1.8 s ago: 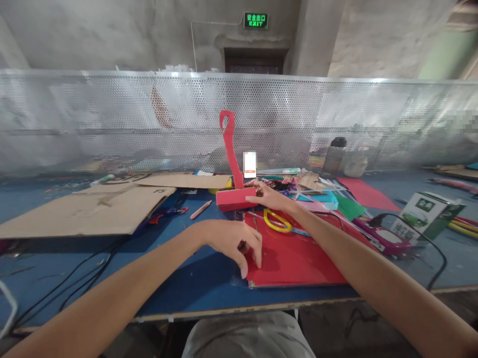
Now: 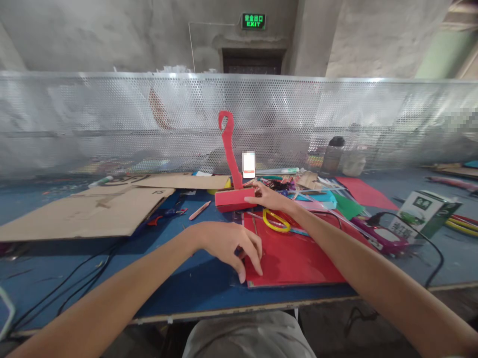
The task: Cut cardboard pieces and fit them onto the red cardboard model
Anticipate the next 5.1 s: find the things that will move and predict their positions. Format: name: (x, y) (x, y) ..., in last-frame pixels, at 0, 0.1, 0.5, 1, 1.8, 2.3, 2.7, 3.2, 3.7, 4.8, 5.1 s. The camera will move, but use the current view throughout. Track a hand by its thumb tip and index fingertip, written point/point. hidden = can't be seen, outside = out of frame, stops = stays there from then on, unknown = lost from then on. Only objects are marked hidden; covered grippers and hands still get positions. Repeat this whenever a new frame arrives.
red cardboard model with upright handle: (236, 194) (236, 194) (236, 194) (236, 194) (236, 195) (236, 194) (236, 194) (236, 193) (247, 179) (244, 187) (241, 189)
left hand: (251, 287)/(264, 281) (252, 285)/(263, 282) (257, 278)/(260, 282) (256, 272)/(260, 274) (250, 259)/(254, 262) (251, 260)/(253, 261) (253, 263)/(254, 262) (254, 265)/(259, 260) (249, 221)/(246, 213) (242, 220)/(248, 219) (245, 235)/(253, 230)

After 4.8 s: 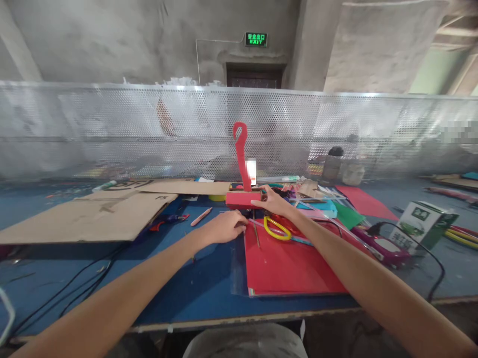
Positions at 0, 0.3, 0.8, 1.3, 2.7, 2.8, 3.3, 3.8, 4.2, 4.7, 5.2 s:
red paper sheet: (294, 263) (294, 263) (294, 263) (294, 263) (294, 263) (294, 263) (296, 263) (295, 262) (291, 261) (276, 261) (282, 261)
left hand: (244, 227)/(249, 227) (246, 243)/(255, 237) (248, 243)/(254, 245) (250, 247)/(253, 246) (249, 249)/(251, 244) (249, 249)/(251, 245) (250, 243)/(251, 245) (251, 239)/(251, 245) (241, 235)/(241, 243) (239, 221)/(239, 205) (235, 221)/(244, 208)
right hand: (252, 202)/(256, 190) (252, 196)/(255, 193) (256, 195)/(259, 196) (251, 271)/(242, 273) (261, 282)/(245, 286) (261, 281)/(246, 286) (255, 274)/(257, 270) (251, 251)/(253, 250) (263, 230)/(256, 229) (249, 228)/(244, 227) (249, 220)/(245, 222)

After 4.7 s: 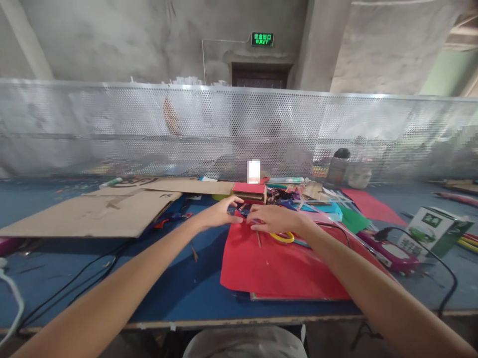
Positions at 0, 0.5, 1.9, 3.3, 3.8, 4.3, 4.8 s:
red paper sheet: (280, 263) (286, 263) (198, 209) (235, 233) (235, 234) (231, 238) (239, 218)
left hand: (242, 221)/(243, 205) (238, 221)/(248, 208) (166, 179)/(168, 165) (242, 206)/(257, 192) (241, 207)/(258, 196) (243, 204)/(245, 205) (214, 177)/(217, 173)
right hand: (252, 228)/(247, 227) (252, 220)/(249, 222) (252, 199)/(244, 197) (253, 201)/(242, 195) (254, 202)/(244, 202) (254, 211)/(241, 204) unknown

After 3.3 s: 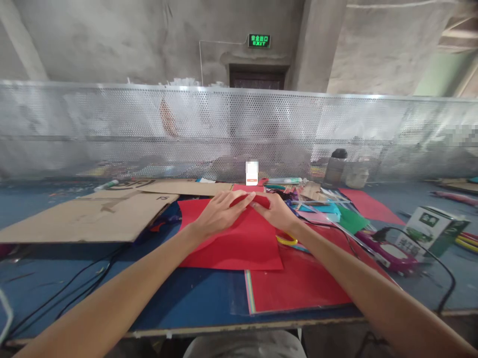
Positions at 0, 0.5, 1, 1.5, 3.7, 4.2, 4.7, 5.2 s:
red paper sheet: (233, 237) (233, 238) (229, 242) (237, 220) (231, 213) (265, 243) (254, 230) (258, 258)
red paper sheet: hidden hidden hidden (178, 259) (154, 205) (146, 200) (133, 202) (121, 204)
left hand: (240, 208)/(255, 194) (239, 209)/(256, 198) (241, 206)/(243, 207) (211, 179)/(214, 175) (212, 174)/(213, 175) (211, 203)/(198, 214) unknown
right hand: (251, 203)/(240, 197) (251, 204)/(242, 204) (252, 214)/(239, 206) unknown

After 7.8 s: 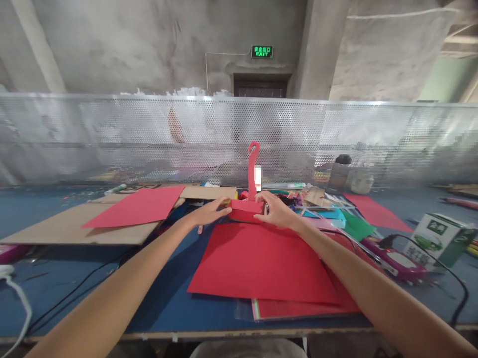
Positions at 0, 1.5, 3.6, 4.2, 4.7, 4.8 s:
red paper sheet: (259, 262) (259, 262) (278, 250) (271, 252) stops
left hand: (231, 212)/(231, 198) (229, 212)/(232, 193) (234, 222)/(238, 199) (224, 220)/(230, 196) (230, 213)/(231, 197) (230, 211)/(231, 198)
right hand: (256, 216)/(257, 204) (261, 206)/(261, 201) (258, 213)/(258, 215) stops

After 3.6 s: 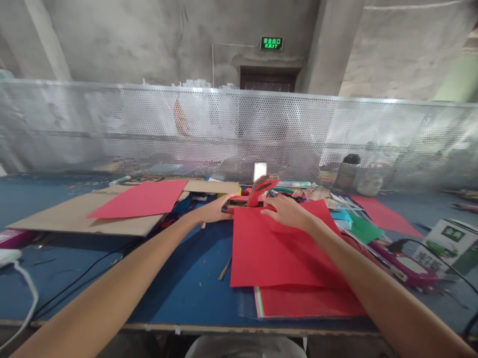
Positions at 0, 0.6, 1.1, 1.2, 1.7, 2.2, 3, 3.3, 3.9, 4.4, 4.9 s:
left hand: (238, 218)/(243, 195) (227, 215)/(234, 191) (235, 209)/(235, 193) (234, 207)/(235, 193) (235, 206)/(237, 195) (236, 203)/(238, 196) (239, 207)/(238, 196) unknown
right hand: (263, 210)/(262, 212) (261, 208)/(265, 211) (261, 209)/(264, 212) (261, 209)/(264, 212) (260, 211)/(262, 206) (261, 210)/(262, 207) (262, 207)/(264, 209) (262, 207)/(265, 210) (266, 208)/(264, 204) (276, 199)/(280, 206) (276, 201)/(277, 201)

